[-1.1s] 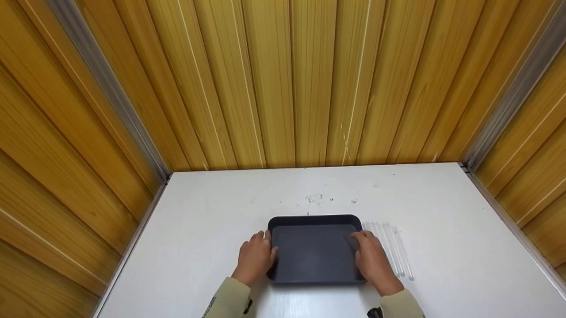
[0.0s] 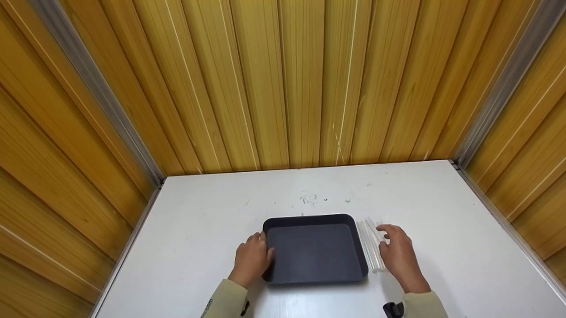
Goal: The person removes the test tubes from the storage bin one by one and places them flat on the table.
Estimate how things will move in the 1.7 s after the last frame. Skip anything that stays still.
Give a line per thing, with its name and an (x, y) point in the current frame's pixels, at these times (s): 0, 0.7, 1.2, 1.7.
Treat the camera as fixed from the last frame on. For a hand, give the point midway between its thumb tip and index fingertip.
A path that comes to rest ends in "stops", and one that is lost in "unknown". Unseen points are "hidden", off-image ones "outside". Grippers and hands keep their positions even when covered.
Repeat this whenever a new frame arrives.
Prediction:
clear test tube: (379, 240) (393, 241) (401, 243) (406, 248)
right hand: (386, 237) (402, 235) (408, 239) (411, 242)

